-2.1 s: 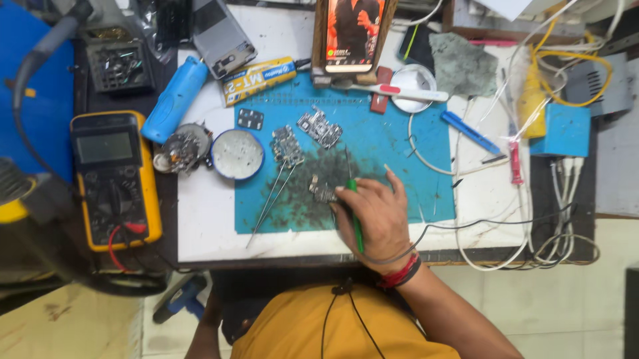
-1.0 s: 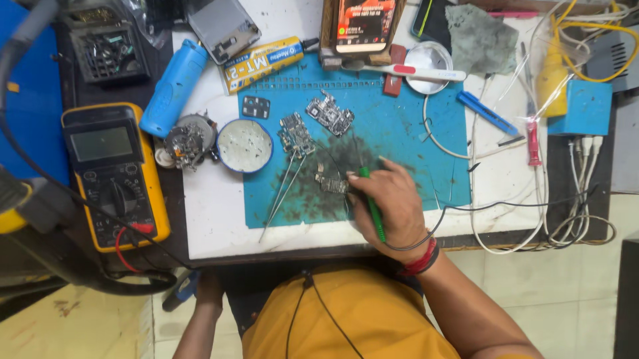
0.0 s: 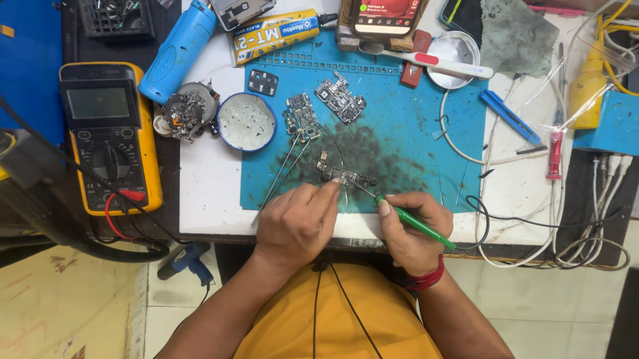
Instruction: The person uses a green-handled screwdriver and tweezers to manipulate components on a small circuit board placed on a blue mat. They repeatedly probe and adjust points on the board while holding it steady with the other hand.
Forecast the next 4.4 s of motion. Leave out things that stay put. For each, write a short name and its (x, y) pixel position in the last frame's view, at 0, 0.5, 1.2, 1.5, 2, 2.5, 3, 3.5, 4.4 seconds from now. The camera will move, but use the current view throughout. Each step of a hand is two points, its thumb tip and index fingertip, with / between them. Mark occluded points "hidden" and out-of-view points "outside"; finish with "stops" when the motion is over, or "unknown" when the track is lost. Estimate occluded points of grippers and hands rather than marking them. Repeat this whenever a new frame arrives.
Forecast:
left hand: (335, 195)/(336, 181) (335, 194)/(337, 178) (336, 194)/(339, 179) (336, 195)/(339, 179) (337, 195)/(338, 180) (334, 192)/(336, 159) stops

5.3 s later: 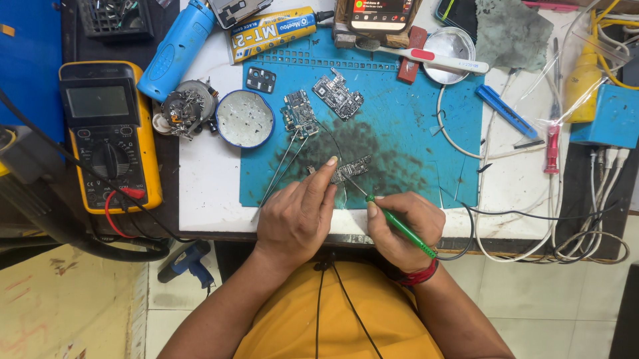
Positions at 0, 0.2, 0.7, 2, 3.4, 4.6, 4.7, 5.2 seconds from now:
green-handled soldering tool: (389, 216) (389, 217) (389, 217) (386, 220) (388, 221) (404, 219) (412, 213) (438, 209)
small narrow circuit board: (341, 171) (341, 170) (342, 171) (341, 173) (341, 173) (343, 172) (344, 173) (345, 183)
right hand: (372, 203)/(380, 201) (371, 204)/(379, 202) (371, 204)/(379, 202) (368, 206)/(378, 204) (371, 205)/(381, 207) (387, 202)/(394, 201) (397, 198)/(405, 190) (421, 189)/(424, 191)

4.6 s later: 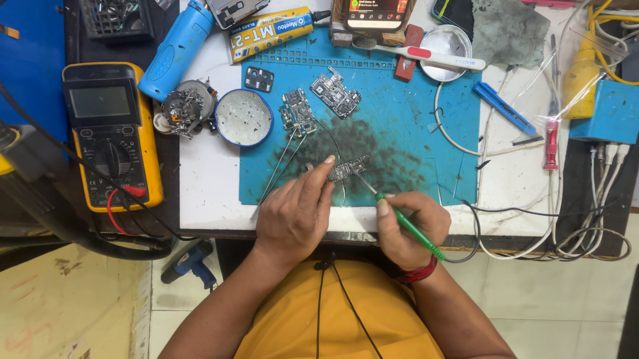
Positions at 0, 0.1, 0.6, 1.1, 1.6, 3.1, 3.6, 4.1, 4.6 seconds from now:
green-handled soldering tool: (400, 216) (408, 210) (433, 206) (425, 211) (440, 211) (399, 212) stops
small narrow circuit board: (339, 171) (340, 172) (341, 181) (344, 184) (343, 175) stops
left hand: (329, 186)/(328, 156) (328, 185)/(328, 156) (326, 187)/(332, 156) (325, 191)/(333, 165) (331, 190)/(333, 180) stops
right hand: (383, 199)/(390, 199) (394, 195)/(401, 188) (416, 186)/(419, 188) (410, 195)/(413, 190) (416, 190)/(419, 190) (383, 196)/(389, 194) stops

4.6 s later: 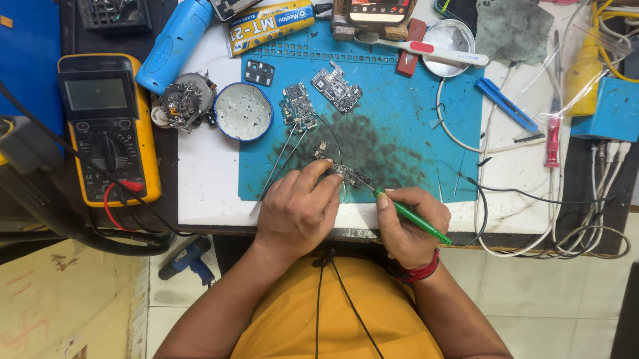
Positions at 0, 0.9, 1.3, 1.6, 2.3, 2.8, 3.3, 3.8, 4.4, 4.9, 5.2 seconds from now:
left hand: (334, 189)/(336, 177) (345, 186)/(333, 159) (351, 193)/(332, 142) stops
right hand: (385, 195)/(391, 193) (384, 193)/(391, 172) (392, 199)/(398, 194) (387, 203)/(393, 202) (380, 199)/(386, 199) stops

